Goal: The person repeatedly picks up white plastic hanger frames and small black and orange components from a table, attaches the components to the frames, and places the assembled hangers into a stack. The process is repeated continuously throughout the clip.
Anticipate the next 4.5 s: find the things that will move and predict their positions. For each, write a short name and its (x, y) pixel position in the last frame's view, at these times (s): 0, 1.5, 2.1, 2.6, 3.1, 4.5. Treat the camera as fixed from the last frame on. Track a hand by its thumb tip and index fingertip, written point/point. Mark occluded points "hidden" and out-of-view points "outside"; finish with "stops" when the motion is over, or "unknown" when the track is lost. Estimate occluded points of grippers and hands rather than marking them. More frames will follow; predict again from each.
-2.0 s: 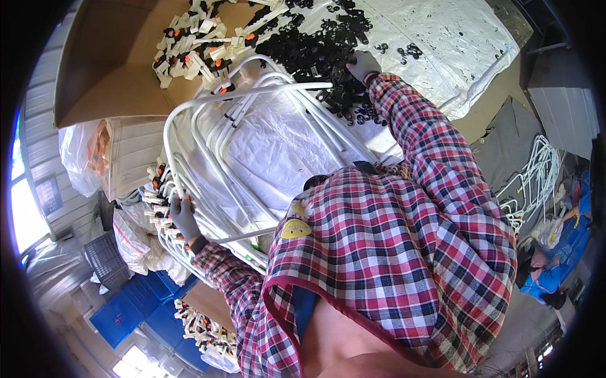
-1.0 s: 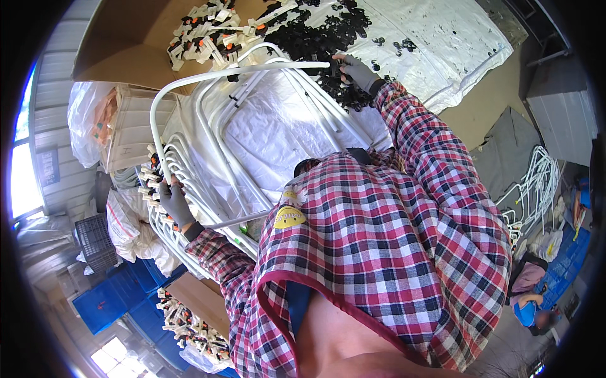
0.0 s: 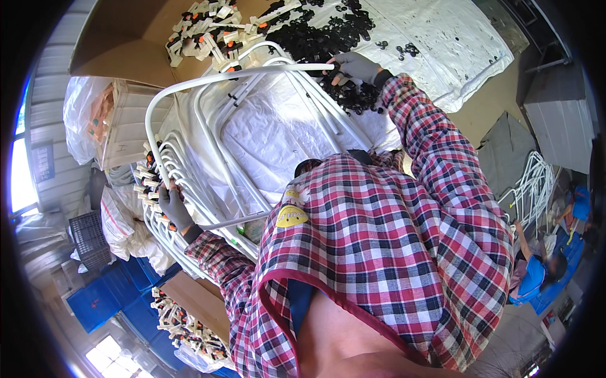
white U-shaped tube frame: (163, 176) (163, 188) (176, 147) (176, 142) (247, 80) (184, 152)
small black plastic collar: (336, 68) (352, 102) (310, 64) (315, 68) hidden hidden
left hand: (171, 183)/(173, 179) (180, 184)/(181, 184) (191, 150)/(178, 143) (198, 148)/(185, 140) (265, 96)/(236, 68) (187, 161)/(189, 157)
right hand: (339, 71)/(325, 65) (351, 110)/(349, 108) (302, 80)/(312, 60) (306, 72)/(309, 70) (262, 68)/(257, 60) (405, 27)/(407, 14)

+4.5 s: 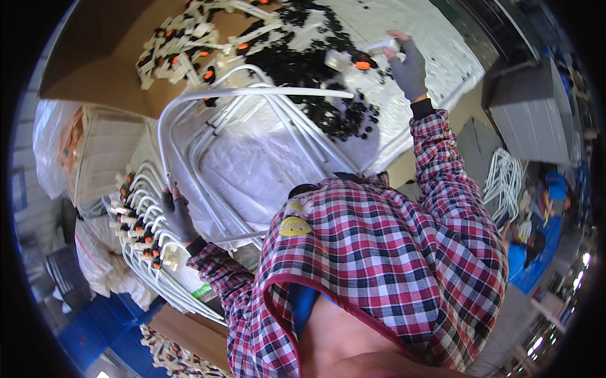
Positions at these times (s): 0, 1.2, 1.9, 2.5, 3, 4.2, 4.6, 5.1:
white U-shaped tube frame: (169, 180) (225, 110) (165, 163) (163, 171) (169, 148) (177, 125) (243, 74) (293, 66)
cream and black clamp with orange knob: (360, 60) (299, 25) (165, 180) (163, 187) (164, 163) (167, 139) (225, 81) (271, 76)
small black plastic collar: hidden hidden (325, 88) (332, 86) (349, 92) (366, 93) (279, 37) (287, 72)
left hand: (174, 189)/(175, 185) (226, 128)/(211, 99) (174, 178)/(171, 183) (172, 185)/(169, 186) (174, 162)/(172, 165) (176, 143)/(174, 128) (233, 98)/(233, 83) (279, 98)/(276, 73)
right hand: (383, 51)/(385, 39) (293, 49)/(284, 42) (326, 90)/(324, 85) (327, 89)/(335, 86) (340, 92)/(341, 88) (363, 103)/(363, 94) (280, 47)/(283, 35) (337, 82)/(341, 70)

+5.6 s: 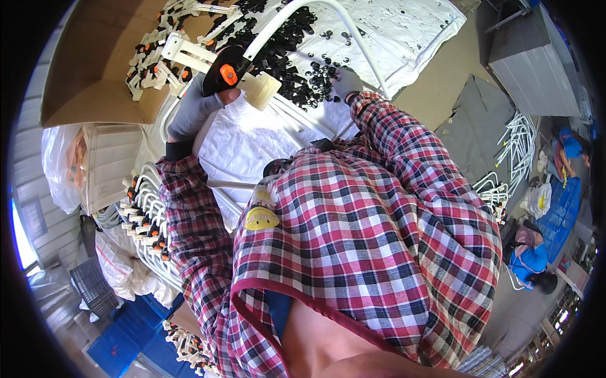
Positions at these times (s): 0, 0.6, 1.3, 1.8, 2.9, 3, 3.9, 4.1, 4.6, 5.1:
white U-shaped tube frame: (248, 57) (247, 52) (251, 55) (271, 40) (295, 42) (283, 55) (129, 256) (163, 225) stops
cream and black clamp with orange knob: (226, 71) (226, 66) (232, 65) (248, 48) (270, 57) (258, 68) (136, 258) (160, 221) (166, 227) (166, 227)
left hand: (238, 93)/(236, 59) (226, 93)/(234, 57) (233, 88)/(249, 51) (241, 66)/(258, 37) (264, 78)/(280, 47) (252, 85)/(267, 47) (201, 191)/(187, 198) (213, 218)/(200, 220) (208, 220)/(188, 225) (228, 171)/(214, 168)
right hand: (333, 80)/(337, 76) (320, 74)/(319, 71) (255, 63)/(259, 48) (271, 42)/(273, 28) (311, 48)/(327, 26) (354, 44)/(365, 26) (236, 196)/(232, 195) (248, 157)/(250, 158) (281, 89)/(281, 83) (288, 78)/(296, 70)

